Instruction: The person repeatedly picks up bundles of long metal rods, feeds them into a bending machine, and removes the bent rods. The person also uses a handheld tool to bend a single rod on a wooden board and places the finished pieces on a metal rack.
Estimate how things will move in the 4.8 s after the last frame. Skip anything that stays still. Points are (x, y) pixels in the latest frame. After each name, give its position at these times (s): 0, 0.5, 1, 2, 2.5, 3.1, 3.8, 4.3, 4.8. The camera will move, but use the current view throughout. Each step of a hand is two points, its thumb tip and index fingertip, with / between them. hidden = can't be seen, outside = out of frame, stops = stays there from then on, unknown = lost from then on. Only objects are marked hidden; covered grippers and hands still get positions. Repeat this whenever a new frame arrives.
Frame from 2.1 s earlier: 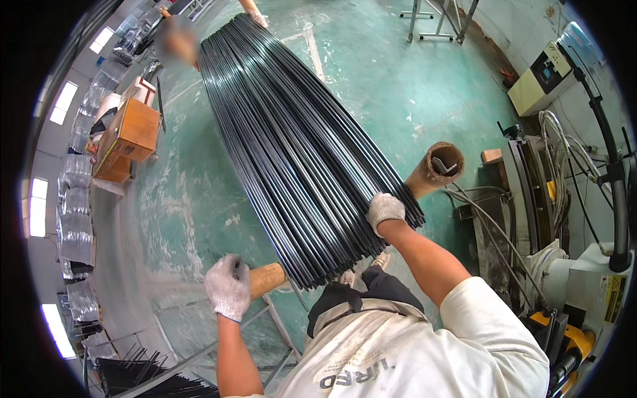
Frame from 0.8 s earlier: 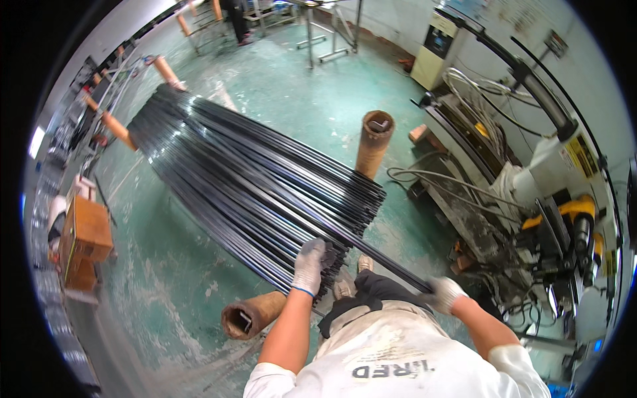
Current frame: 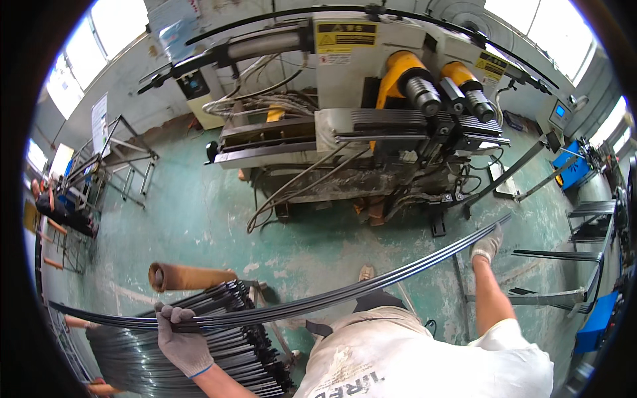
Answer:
bundle of long dark metal rods: (314, 303) (376, 179) (390, 139) (384, 132) (385, 130) (365, 128) (327, 150) (307, 136) (309, 138)
left hand: (159, 318)/(160, 308) (197, 170)/(204, 155) (224, 152)/(236, 153) (248, 124)/(257, 122) (264, 129)/(271, 124) (294, 123)/(303, 121) (155, 166)/(164, 161) (165, 157)/(170, 150) (171, 156)/(170, 151)
right hand: (471, 233)/(474, 224) (456, 176)/(450, 174) (460, 128)/(454, 127) (447, 121)/(439, 123) (454, 145)/(447, 145) (426, 186)/(423, 190) (401, 249)/(399, 255) (397, 229)/(397, 233) (399, 230)/(400, 235)

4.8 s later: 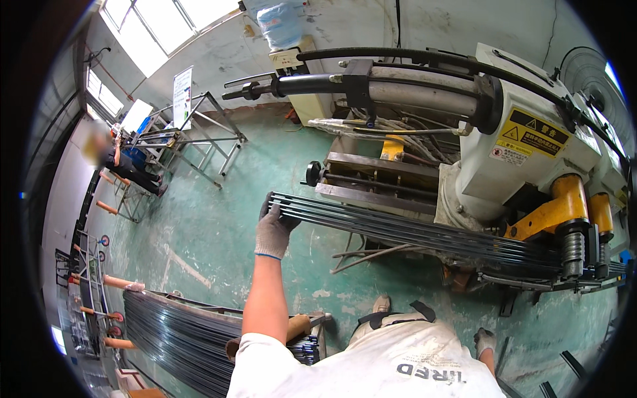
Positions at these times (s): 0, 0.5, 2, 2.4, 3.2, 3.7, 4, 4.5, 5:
bundle of long dark metal rods: (453, 240) (466, 244) (496, 262) (527, 254) (584, 267) (586, 277) (584, 273) stops
left hand: (275, 204)/(274, 192) (270, 202)/(273, 195) (405, 260)/(408, 257) (394, 240)/(401, 238) (546, 116)/(518, 91) unknown
right hand: (481, 328)/(479, 331) (476, 332)/(474, 337) (497, 329)/(493, 333) (566, 287)/(563, 284) (585, 250)/(580, 244) (585, 247)/(584, 241) stops

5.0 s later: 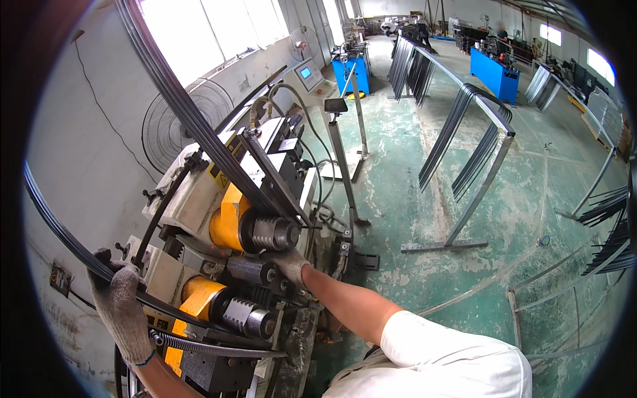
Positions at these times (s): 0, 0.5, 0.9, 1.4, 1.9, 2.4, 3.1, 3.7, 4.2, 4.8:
bundle of long dark metal rods: (271, 289) (273, 287) (265, 290) (259, 284) (247, 266) (329, 167) (511, 142) (460, 140) hidden hidden
left hand: (124, 267)/(108, 250) (122, 271)/(107, 255) (128, 293)/(117, 271) (133, 296)/(120, 274) (135, 303)/(115, 287) (126, 391)/(118, 372) (423, 316)/(424, 306) (462, 238)/(453, 236) (463, 394)/outside unknown
right hand: (263, 257)/(261, 248) (262, 259)/(262, 247) (273, 266)/(269, 263) (274, 261)/(273, 259) (273, 266)/(273, 262) (293, 269)/(291, 268) (516, 129)/(519, 133) (483, 92)/(488, 99) (476, 220)/(475, 213) outside

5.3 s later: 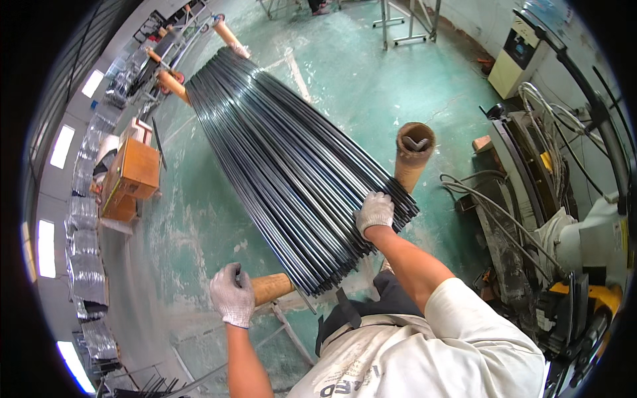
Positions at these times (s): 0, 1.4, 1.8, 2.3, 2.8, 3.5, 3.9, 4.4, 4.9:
bundle of long dark metal rods: hidden (289, 169) (321, 201) (380, 291) (505, 328) (565, 329) (572, 313) stops
left hand: (242, 273)/(238, 268) (249, 280)/(243, 273) (336, 265)/(339, 263) (367, 251)/(372, 251) (527, 275)/(532, 262) (576, 195)/(573, 200) (568, 204)/(568, 210) (572, 196)/(574, 204) (573, 217)/(573, 222)
right hand: (357, 212)/(373, 199) (352, 238)/(370, 231) (412, 321)/(427, 316) (444, 387)/(447, 389) outside/(505, 397) (552, 380)/(551, 375) (574, 361)/(575, 354) (571, 350)/(572, 346) (572, 350)/(572, 347)

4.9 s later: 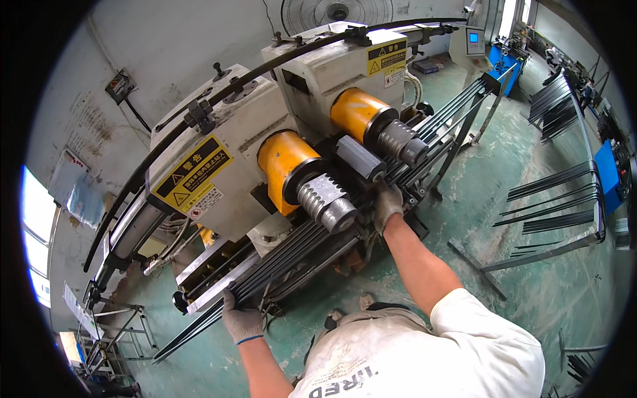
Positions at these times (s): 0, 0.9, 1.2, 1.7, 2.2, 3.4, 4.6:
bundle of long dark metal rods: (318, 235) (343, 210) (349, 202) (353, 204) (310, 241) (213, 306) (236, 285)
left hand: (219, 292)/(226, 283) (185, 314)/(189, 308) (185, 315)/(192, 309) (213, 288)/(222, 279) (218, 298)/(225, 286) (151, 349)/(152, 341) (150, 356)/(152, 344)
right hand: (375, 178)/(372, 177) (377, 177)/(367, 173) (378, 177)/(368, 172) (373, 178)/(369, 176) (386, 175)/(376, 175) (235, 280)/(231, 279) (234, 283)/(234, 282)

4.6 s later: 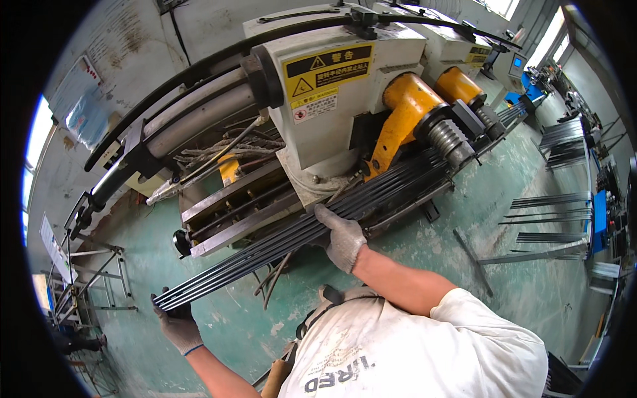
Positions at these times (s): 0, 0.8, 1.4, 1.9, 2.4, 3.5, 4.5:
bundle of long dark metal rods: (368, 197) (400, 178) (400, 178) (400, 178) (440, 147) (457, 142) (458, 142)
left hand: (152, 308)/(154, 292) (189, 321)/(198, 307) (276, 283)/(281, 277) (278, 270)/(285, 268) (247, 263)/(248, 236) outside (455, 9)/outside
right hand: (320, 207)/(313, 209) (415, 251)/(419, 254) (423, 247)/(423, 251) (442, 231)/(441, 232) (475, 147)/(462, 147) (459, 121)/(451, 115) (462, 122)/(454, 118)

